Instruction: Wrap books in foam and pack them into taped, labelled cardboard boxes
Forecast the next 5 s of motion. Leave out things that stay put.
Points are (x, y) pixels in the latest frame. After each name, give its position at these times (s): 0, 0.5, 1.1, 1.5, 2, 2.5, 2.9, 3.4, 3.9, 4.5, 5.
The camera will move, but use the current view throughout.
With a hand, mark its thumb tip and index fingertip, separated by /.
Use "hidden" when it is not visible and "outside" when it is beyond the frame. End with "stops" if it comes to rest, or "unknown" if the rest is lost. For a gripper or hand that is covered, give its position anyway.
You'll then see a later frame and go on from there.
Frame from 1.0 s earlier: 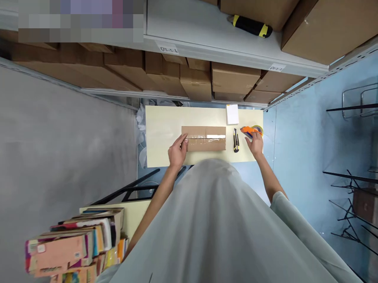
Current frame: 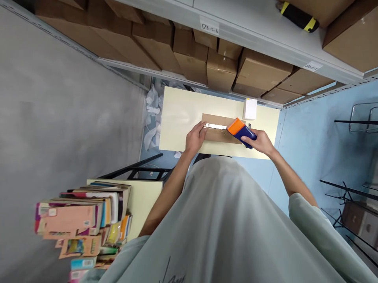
brown cardboard box: (220, 128) (221, 127) (221, 127) (221, 127) (221, 127) (221, 127) (221, 127) (221, 127) (225, 130) (231, 131) (231, 130)
orange and blue tape dispenser: (250, 132) (215, 137) (212, 142) (213, 144) (224, 140) (224, 129) (221, 128) (223, 129) (232, 131) (268, 133) (273, 132)
left hand: (206, 129)/(207, 123) (200, 131)/(204, 126) (195, 140)/(203, 139) (198, 139)/(201, 140) (190, 136)/(191, 138) (189, 126)/(191, 127) (197, 125)/(196, 127) (202, 125)/(202, 126) (225, 144)/(214, 116) (229, 143)/(222, 119) (232, 144)/(223, 119)

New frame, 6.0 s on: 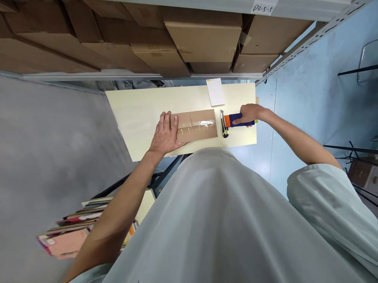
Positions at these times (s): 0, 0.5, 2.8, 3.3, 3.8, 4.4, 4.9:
brown cardboard box: (194, 126) (194, 126) (186, 126) (184, 122) (187, 136) (181, 126) (181, 125)
orange and blue tape dispenser: (239, 120) (225, 122) (244, 113) stops
left hand: (193, 143)/(179, 117) (193, 143)/(181, 118) (175, 140)/(168, 128) (174, 145)/(172, 138) (151, 129)/(164, 130) (164, 137)/(164, 129) (171, 146)/(165, 128)
right hand: (231, 127)/(243, 125) (223, 126)/(226, 123) (204, 135)/(209, 126) (209, 138)/(208, 130) (211, 123)/(211, 123) (203, 134)/(207, 130) (201, 135)/(207, 115)

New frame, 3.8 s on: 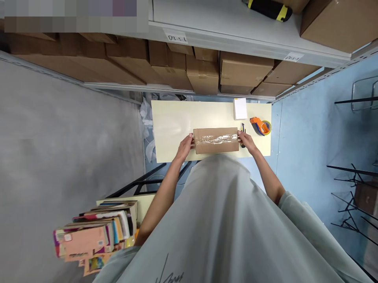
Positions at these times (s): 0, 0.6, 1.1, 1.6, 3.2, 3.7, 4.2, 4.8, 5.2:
brown cardboard box: (216, 141) (212, 133) (213, 132) (217, 130) (210, 131) stops
white adhesive label: hidden hidden hidden hidden (239, 107) (240, 106) (242, 110) (243, 127) (243, 123)
left hand: (190, 133)/(195, 135) (197, 140)/(194, 134) (203, 148)/(198, 133) (198, 129)/(194, 125) (243, 111)/(240, 108) (238, 110)/(238, 107) (237, 113)/(243, 112) (235, 118)/(234, 114) (235, 117)/(234, 114)
right hand: (238, 131)/(235, 132) (230, 141)/(230, 138) (228, 141)/(233, 126) unknown

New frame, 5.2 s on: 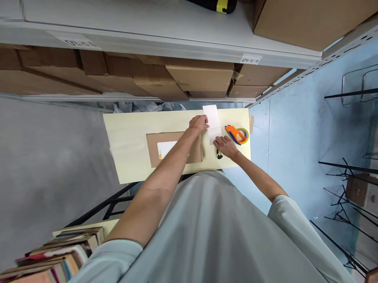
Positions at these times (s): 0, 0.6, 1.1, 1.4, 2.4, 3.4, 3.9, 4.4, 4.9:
white adhesive label: (215, 135) (217, 138) (216, 136) (217, 137) (222, 145) (170, 171) (149, 184) (116, 217) (133, 194)
left hand: (208, 127)/(208, 124) (208, 128)/(207, 124) (210, 129)/(208, 126) (209, 130)/(208, 126) (209, 128)/(209, 125) (145, 197)/(152, 188) (125, 208)/(133, 200) (119, 213)/(132, 207) (108, 196)/(112, 194)
right hand: (218, 142)/(216, 145) (220, 149)/(219, 152) (219, 149)/(217, 151) (220, 149)/(217, 150) (222, 155)/(220, 156) (187, 167)/(202, 162) (166, 179)/(186, 171) (96, 230)/(124, 212) (144, 197)/(158, 192)

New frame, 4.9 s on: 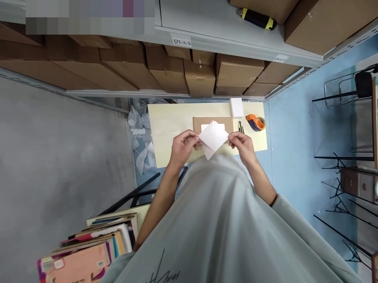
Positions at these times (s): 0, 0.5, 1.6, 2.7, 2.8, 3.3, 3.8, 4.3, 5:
white adhesive label: (217, 137) (240, 124) (290, 131) (203, 121) (197, 121) (207, 118) (218, 121) (228, 126) (219, 141)
white label backing paper: (207, 138) (205, 126) (271, 105) (92, 139) hidden hidden hidden hidden hidden
left hand: (200, 138)/(198, 140) (188, 127)/(184, 129) (271, 104)/(264, 104) (95, 137)/(82, 140) unknown
right hand: (227, 136)/(228, 139) (254, 126)/(254, 131) (296, 130)/(288, 135) (210, 124)/(216, 128) (205, 125)/(212, 129) (209, 139)/(211, 137) (225, 134)/(226, 135) (235, 137)/(236, 141) (234, 145)/(234, 137)

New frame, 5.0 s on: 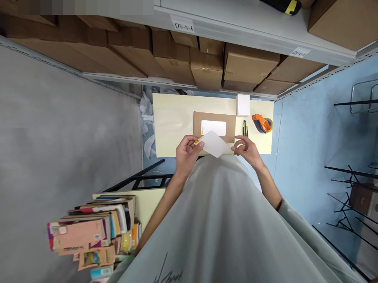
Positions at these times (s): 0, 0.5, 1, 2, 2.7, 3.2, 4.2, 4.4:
white adhesive label: (213, 144) (207, 146) (214, 134) (213, 128) (213, 129) (213, 129) (213, 129) (212, 122)
left hand: (205, 141)/(198, 142) (194, 144)/(192, 147) (202, 135)/(200, 138) (201, 130)/(201, 134) (209, 141)/(206, 127) (201, 134)/(200, 121) (205, 143)/(195, 130) (204, 139)/(196, 132)
right hand: (229, 149)/(233, 140) (224, 152)/(223, 149) (223, 132)/(228, 134) (225, 125)/(225, 128) (222, 142)/(223, 130) (220, 138)/(222, 126) (227, 144)/(234, 130) (229, 138)/(234, 126)

